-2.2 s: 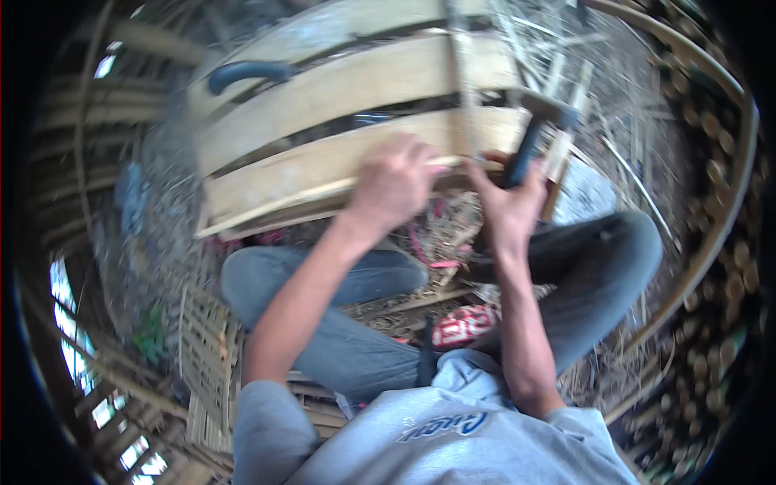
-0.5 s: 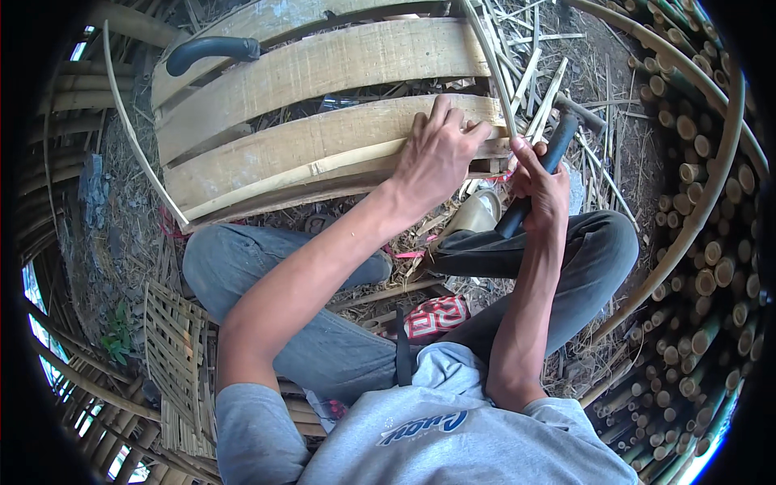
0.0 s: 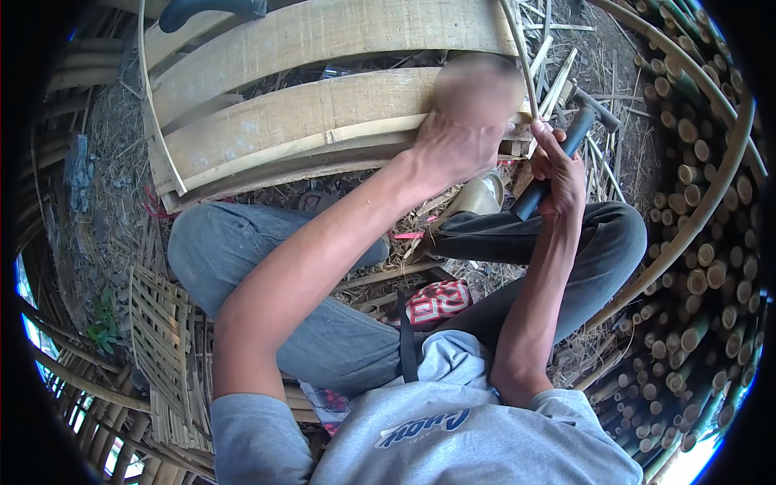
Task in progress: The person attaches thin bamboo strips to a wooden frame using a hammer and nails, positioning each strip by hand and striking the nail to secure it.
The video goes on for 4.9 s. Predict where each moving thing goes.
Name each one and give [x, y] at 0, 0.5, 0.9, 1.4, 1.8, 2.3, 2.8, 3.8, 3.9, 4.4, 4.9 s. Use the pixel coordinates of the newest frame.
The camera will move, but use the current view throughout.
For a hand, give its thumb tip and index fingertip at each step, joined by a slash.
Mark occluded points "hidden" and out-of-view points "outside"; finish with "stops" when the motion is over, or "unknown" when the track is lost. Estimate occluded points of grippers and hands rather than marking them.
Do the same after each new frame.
hammer with dark handle: [574, 137] [575, 142] [581, 146] [571, 143] [568, 147] [595, 166] [637, 186] [595, 158] [572, 147] [587, 170] [577, 195]
weathered flat bamboo strip: [519, 42] [510, 26] [515, 26] outside outside [511, 13] [510, 22] stops
left hand: [504, 123]/[500, 103] [508, 138]/[524, 82] [506, 133]/[528, 88] [496, 137]/[526, 90] [494, 137]/[523, 91] [511, 152]/[529, 92] [517, 151]/[529, 89] [523, 125]/[536, 85] [522, 130]/[534, 83] [521, 143]/[539, 83] [521, 138]/[541, 87]
right hand: [534, 124]/[554, 137] [529, 122]/[552, 140] [522, 123]/[541, 148] [512, 129]/[534, 148] [510, 131]/[529, 151] [588, 178]/[558, 201] [604, 198]/[573, 216] [582, 174]/[563, 201] [581, 171]/[563, 198] [570, 183]/[559, 198] [550, 202]/[568, 200]

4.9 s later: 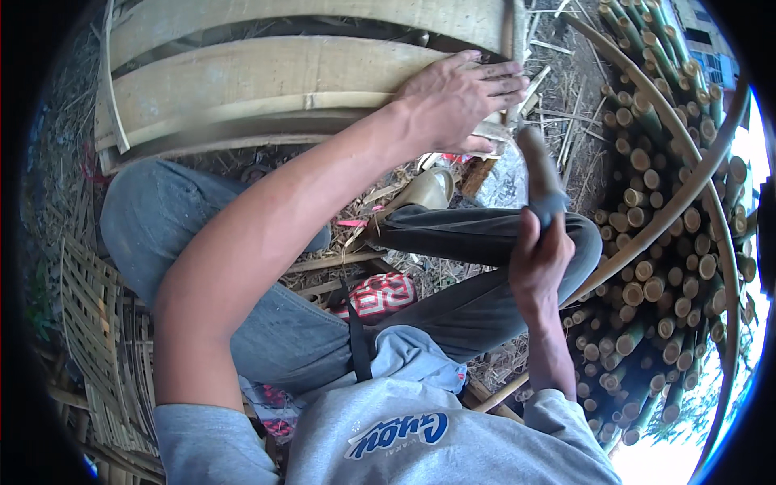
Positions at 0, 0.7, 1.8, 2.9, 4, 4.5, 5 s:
hammer with dark handle: [544, 200] [663, 206] [647, 196] [572, 134] [553, 125] [556, 77] [607, 16]
weathered flat bamboo strip: [518, 27] [518, 27] [518, 27] [518, 27] [515, 9] outside outside
long dark flexible bamboo strip: hidden hidden hidden hidden hidden [518, 37] outside
left hand: [491, 139]/[523, 94] [508, 134]/[526, 90] [508, 140]/[515, 90] [490, 145]/[514, 92] [486, 114]/[507, 71] [479, 147]/[496, 101] [485, 149]/[499, 104]
right hand: [518, 204]/[534, 204] [678, 212]/[632, 200] [617, 194]/[594, 212] [568, 159]/[569, 184] [516, 119]/[515, 149] [527, 72]/[523, 96] [568, 1]/[576, 19]

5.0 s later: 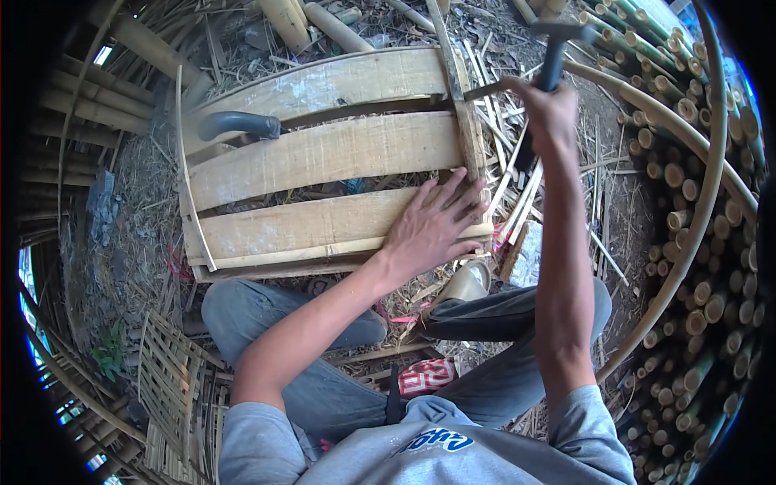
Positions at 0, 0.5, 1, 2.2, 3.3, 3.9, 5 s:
hammer with dark handle: [549, 70] [754, 199] [549, 175] [587, 88] [514, 225] [524, 232] [515, 238]
weathered flat bamboo strip: [458, 97] [458, 97] [458, 97] [458, 97] [469, 149] [469, 144] [476, 172]
long dark flexible bamboo strip: [483, 91] [597, 103] [579, 154] [579, 154] hidden hidden hidden
left hand: [481, 248]/[485, 204] [477, 247]/[486, 204] [472, 243]/[480, 200] [464, 239]/[474, 196] [479, 228]/[489, 223] [482, 244]/[499, 189] [483, 228]/[496, 158]
right hand: [511, 78]/[526, 91] [746, 164]/[744, 161] [544, 177]/[534, 212] [559, 96]/[568, 111] [489, 221]/[491, 228] [487, 230]/[490, 230] [476, 228]/[484, 226]

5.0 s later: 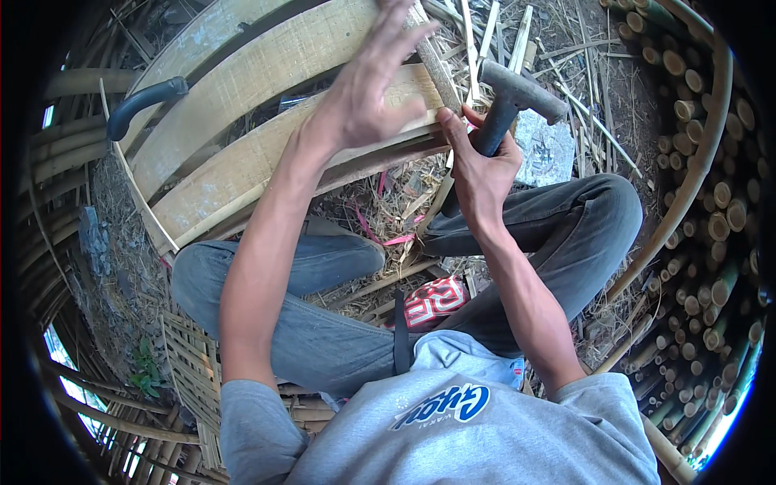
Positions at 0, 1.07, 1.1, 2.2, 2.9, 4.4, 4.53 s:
hammer with dark handle: [500, 121] [517, 151] [512, 150] [486, 120] [497, 145] [553, 84] [500, 126]
weathered flat bamboo strip: [427, 48] outside stops
left hand: [447, 109]/[445, 22] [460, 70]/[453, 25] [459, 70]/[451, 30] [461, 66]/[459, 29] [455, 67]/[445, 45] [461, 73]/[448, 41] [470, 74]/[456, 39]
right hand: [445, 115]/[457, 113] [520, 155]/[505, 191] [514, 157]/[503, 193] [494, 143]/[535, 152] [495, 171]/[526, 166] [518, 118]/[542, 125] [498, 157]/[533, 163]

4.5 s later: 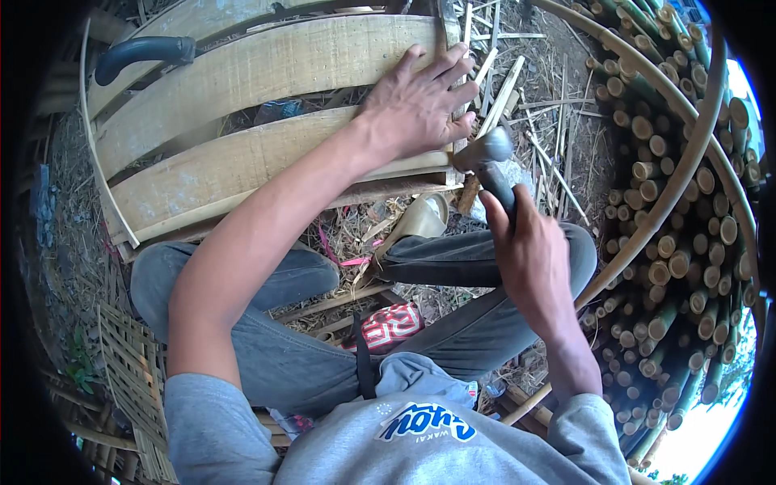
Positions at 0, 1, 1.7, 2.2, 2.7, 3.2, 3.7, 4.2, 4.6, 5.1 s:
hammer with dark handle: [495, 177] [483, 155] [494, 164] [491, 163] [516, 168] [506, 208] [512, 204] [486, 186] [517, 188] [495, 182]
left hand: [472, 120]/[464, 82] [459, 114]/[456, 79] [470, 108]/[462, 79] [450, 164]/[481, 120] [457, 166]/[480, 123] [460, 157]/[479, 122] [461, 166]/[478, 123] [464, 166]/[473, 120] [456, 175]/[480, 118] [452, 188]/[481, 117]
right hand: [490, 205]/[516, 213] [452, 160]/[456, 171] [468, 158]/[459, 168] [463, 156]/[456, 170] [502, 179]/[487, 195] [482, 228]/[497, 218] [485, 225]/[497, 220] [480, 209]/[497, 212] [495, 208]/[507, 215] [487, 206]/[501, 212]

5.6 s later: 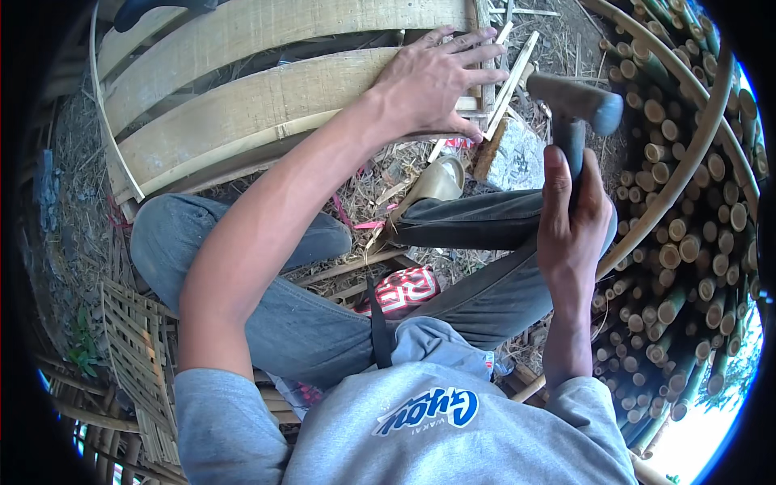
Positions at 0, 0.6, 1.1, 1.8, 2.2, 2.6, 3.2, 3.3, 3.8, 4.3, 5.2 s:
hammer with dark handle: [569, 136] [552, 123] [577, 148] [559, 133] [521, 139] [548, 114] [522, 113] [524, 116] [549, 130] [516, 121] [612, 148]
left hand: [480, 143]/[506, 74] [476, 139]/[507, 71] [474, 140]/[508, 72] [476, 138]/[506, 67] [476, 141]/[510, 72] [475, 124]/[501, 72] [470, 110]/[491, 72] [470, 110]/[494, 72] [476, 136]/[514, 64] [474, 136]/[501, 59] [467, 136]/[499, 56]
right hand: [551, 153]/[551, 165] [542, 143]/[547, 152] [536, 151]/[552, 156] [539, 149]/[545, 148] [517, 164]/[541, 166] [528, 115]/[525, 145] [484, 110]/[496, 125] [485, 110]/[496, 126] [542, 147]/[534, 163] [522, 140]/[535, 153] [539, 141]/[536, 152]

